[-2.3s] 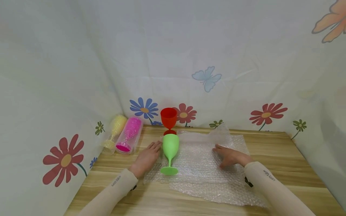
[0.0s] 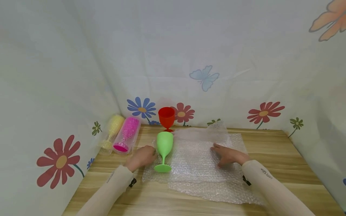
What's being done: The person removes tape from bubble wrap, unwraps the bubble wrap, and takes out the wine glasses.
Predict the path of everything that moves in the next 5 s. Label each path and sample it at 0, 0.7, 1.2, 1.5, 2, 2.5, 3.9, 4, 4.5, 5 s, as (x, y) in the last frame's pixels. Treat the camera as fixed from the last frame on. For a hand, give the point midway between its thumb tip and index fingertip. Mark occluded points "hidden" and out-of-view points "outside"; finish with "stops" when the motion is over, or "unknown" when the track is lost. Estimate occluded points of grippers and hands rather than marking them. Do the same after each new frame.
green plastic wine glass: (164, 148) (165, 149) (166, 153) (167, 151) (170, 150) (167, 144) (151, 129) (150, 128) (147, 124) (147, 123)
clear bubble wrap sheet: (189, 155) (189, 155) (189, 155) (189, 155) (189, 155) (189, 155) (192, 156) (192, 156) (194, 157) (197, 157)
clear bubble wrap sheet: (217, 188) (217, 188) (217, 188) (217, 188) (217, 188) (217, 188) (220, 191) (221, 190) (222, 191) (226, 192)
left hand: (152, 155) (161, 161) (161, 166) (161, 166) (162, 164) (161, 157) (149, 141) (149, 140) (147, 135) (147, 133)

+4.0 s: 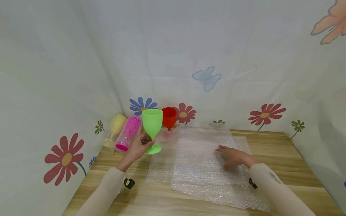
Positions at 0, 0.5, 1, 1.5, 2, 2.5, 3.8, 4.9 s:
clear bubble wrap sheet: (194, 156) (195, 157) (198, 157) (201, 157) stops
clear bubble wrap sheet: (222, 191) (223, 192) (227, 192) (229, 193) stops
left hand: (151, 140) (149, 135) (149, 132) (150, 130) (149, 130) (151, 130) (138, 133) (130, 136)
right hand: (215, 158) (216, 158) (220, 159) stops

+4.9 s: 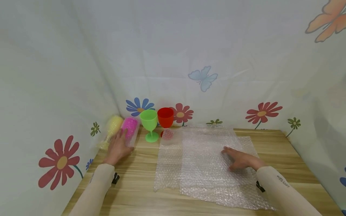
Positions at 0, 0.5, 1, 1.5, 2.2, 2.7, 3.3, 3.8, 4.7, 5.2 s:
pink plastic wine glass: (126, 133) (126, 133) (126, 132) (123, 127) (126, 120) (139, 119) (160, 123) (178, 131) (200, 141) (199, 145)
clear bubble wrap sheet: (128, 134) (128, 134) (128, 132) (125, 127) (127, 121) (140, 120) (162, 124) (180, 132) (201, 142) (201, 146)
left hand: (127, 137) (127, 137) (126, 136) (123, 132) (124, 129) (136, 128) (156, 132) (173, 140) (195, 147) (195, 147)

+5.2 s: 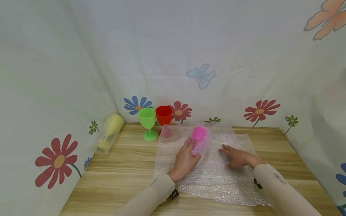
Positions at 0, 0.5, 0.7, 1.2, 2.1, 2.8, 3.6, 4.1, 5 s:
pink plastic wine glass: (197, 143) (198, 148) (203, 149) (207, 151) stops
clear bubble wrap sheet: (200, 144) (200, 148) (205, 149) (208, 151) stops
left hand: (194, 145) (194, 146) (197, 146) (201, 148) (203, 149) stops

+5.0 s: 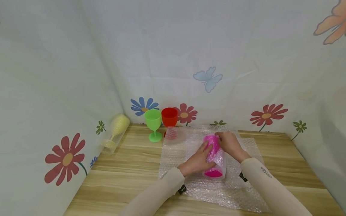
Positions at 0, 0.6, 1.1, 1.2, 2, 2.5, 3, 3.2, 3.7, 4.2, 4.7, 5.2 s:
right hand: (212, 136) (210, 135) (211, 136) (211, 136) (213, 134) (215, 133) (222, 137) (225, 139) (225, 133) (217, 144) (220, 148) (223, 154)

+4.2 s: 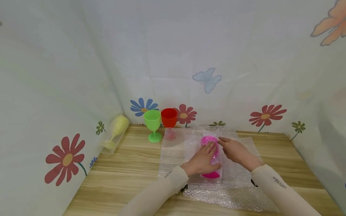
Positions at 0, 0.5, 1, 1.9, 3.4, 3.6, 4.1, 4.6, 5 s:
pink plastic wine glass: (211, 157) (210, 157) (208, 157) (205, 156) hidden (200, 156) hidden hidden hidden
left hand: (214, 153) (214, 154) (211, 154) (206, 153) unknown
right hand: (216, 144) (219, 149) (223, 154) (216, 155) stops

